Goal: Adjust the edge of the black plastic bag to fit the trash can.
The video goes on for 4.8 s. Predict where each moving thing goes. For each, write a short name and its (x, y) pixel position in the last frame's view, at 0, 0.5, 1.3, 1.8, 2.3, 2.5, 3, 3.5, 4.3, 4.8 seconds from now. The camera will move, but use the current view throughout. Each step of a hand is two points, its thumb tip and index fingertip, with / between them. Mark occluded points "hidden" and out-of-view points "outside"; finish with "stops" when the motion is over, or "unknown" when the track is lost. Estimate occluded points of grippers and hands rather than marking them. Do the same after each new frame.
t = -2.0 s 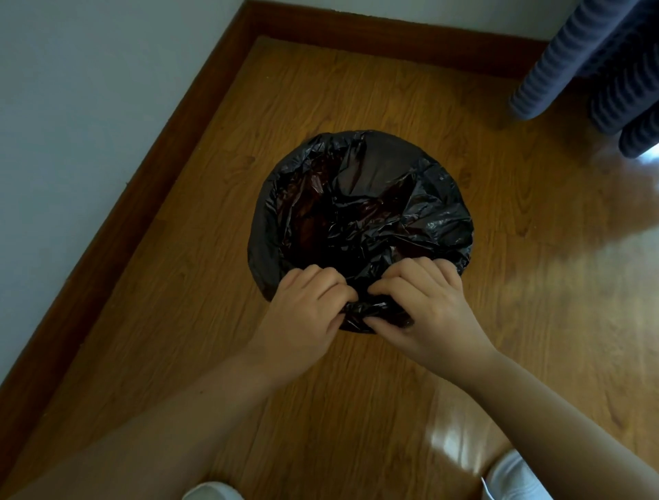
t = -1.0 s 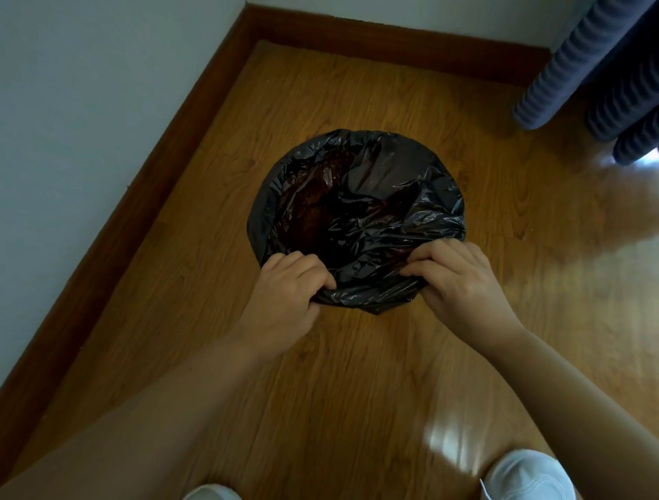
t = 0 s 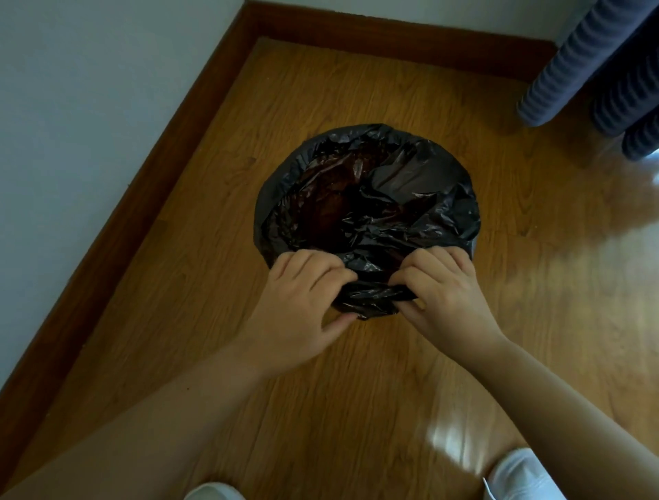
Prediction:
black plastic bag: (367, 216) (356, 223) (353, 221) (355, 224) (367, 220) (361, 225) (369, 221) (370, 219) (359, 225) (363, 228)
left hand: (355, 307)/(348, 274) (333, 306)/(342, 298) (340, 309)/(351, 298) (333, 307)/(343, 302) (357, 316)/(351, 287) (357, 313)/(354, 301) (334, 304)/(334, 296) (369, 311)/(365, 295) (351, 325)/(346, 296) (346, 312)/(346, 307)
right hand: (393, 286)/(394, 280) (367, 307)/(369, 293) (365, 308)/(374, 287) (388, 305)/(394, 288) (376, 297)/(386, 293) (362, 317)/(373, 295) (399, 293)/(402, 286) (368, 300)/(380, 292) (375, 304)/(383, 296) (370, 313)/(375, 300)

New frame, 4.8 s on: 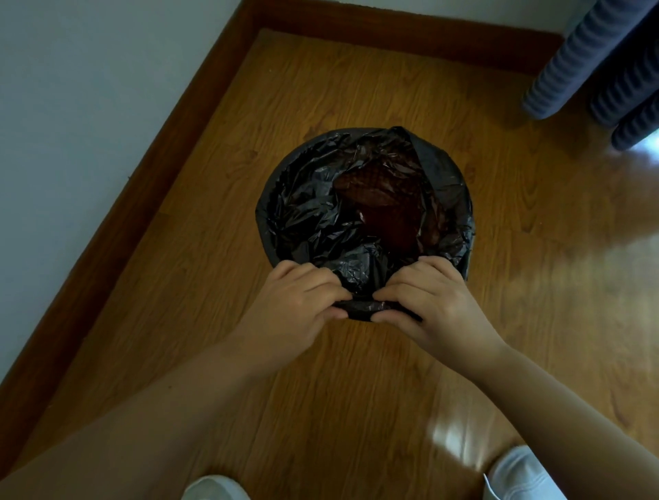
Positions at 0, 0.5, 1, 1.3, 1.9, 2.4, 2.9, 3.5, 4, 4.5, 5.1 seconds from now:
black plastic bag: (366, 222) (364, 221) (363, 221) (363, 221) (369, 219) (367, 222) (368, 212) (360, 206) (354, 208) (364, 213) (364, 220)
round red trash can: (366, 226) (364, 225) (363, 225) (363, 226) (367, 223) (367, 227) (366, 217) (358, 212) (353, 213) (360, 219) (363, 224)
left hand: (348, 306)/(348, 302) (353, 306)/(354, 296) (360, 303)/(355, 292) (362, 306)/(363, 294) (331, 296)/(335, 288) (347, 304)/(352, 294) (318, 291)/(323, 278) (352, 294)/(355, 280) (348, 301)/(344, 287) (339, 304)/(333, 282) (336, 305)/(341, 298)
right hand: (373, 308)/(378, 295) (373, 304)/(377, 283) (375, 302)/(376, 292) (373, 295)/(373, 284) (397, 296)/(399, 282) (376, 304)/(380, 281) (411, 285)/(408, 269) (405, 289)/(406, 288) (393, 291)/(397, 274) (389, 285)/(388, 284) (393, 309)/(387, 289)

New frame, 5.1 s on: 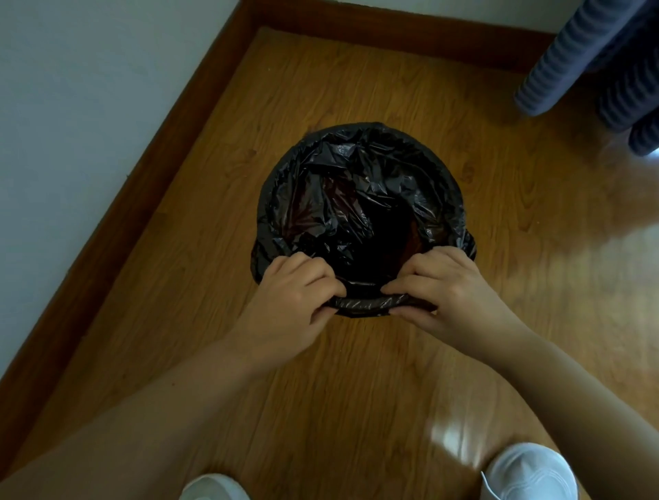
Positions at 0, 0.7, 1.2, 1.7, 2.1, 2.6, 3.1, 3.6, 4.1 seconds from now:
black plastic bag: (362, 219) (353, 215) (356, 215) (353, 214) (357, 218) (361, 214) (365, 216) (370, 217) (383, 167)
round red trash can: (361, 223) (356, 220) (359, 220) (355, 219) (358, 222) (361, 219) (365, 221) (370, 222) (383, 173)
left hand: (334, 304)/(340, 297) (320, 297)/(334, 290) (358, 309)/(359, 294) (296, 290)/(319, 281) (364, 310)/(357, 291) (306, 289)/(321, 277) (345, 293)/(332, 265) (320, 302)/(304, 264) (341, 224)/(332, 210)
right hand: (391, 308)/(386, 288) (393, 302)/(391, 278) (372, 303)/(378, 293) (400, 301)/(405, 267) (375, 293)/(382, 289) (393, 291)/(398, 272) (378, 289)/(386, 280) (391, 298)/(399, 269) (420, 221)/(417, 213)

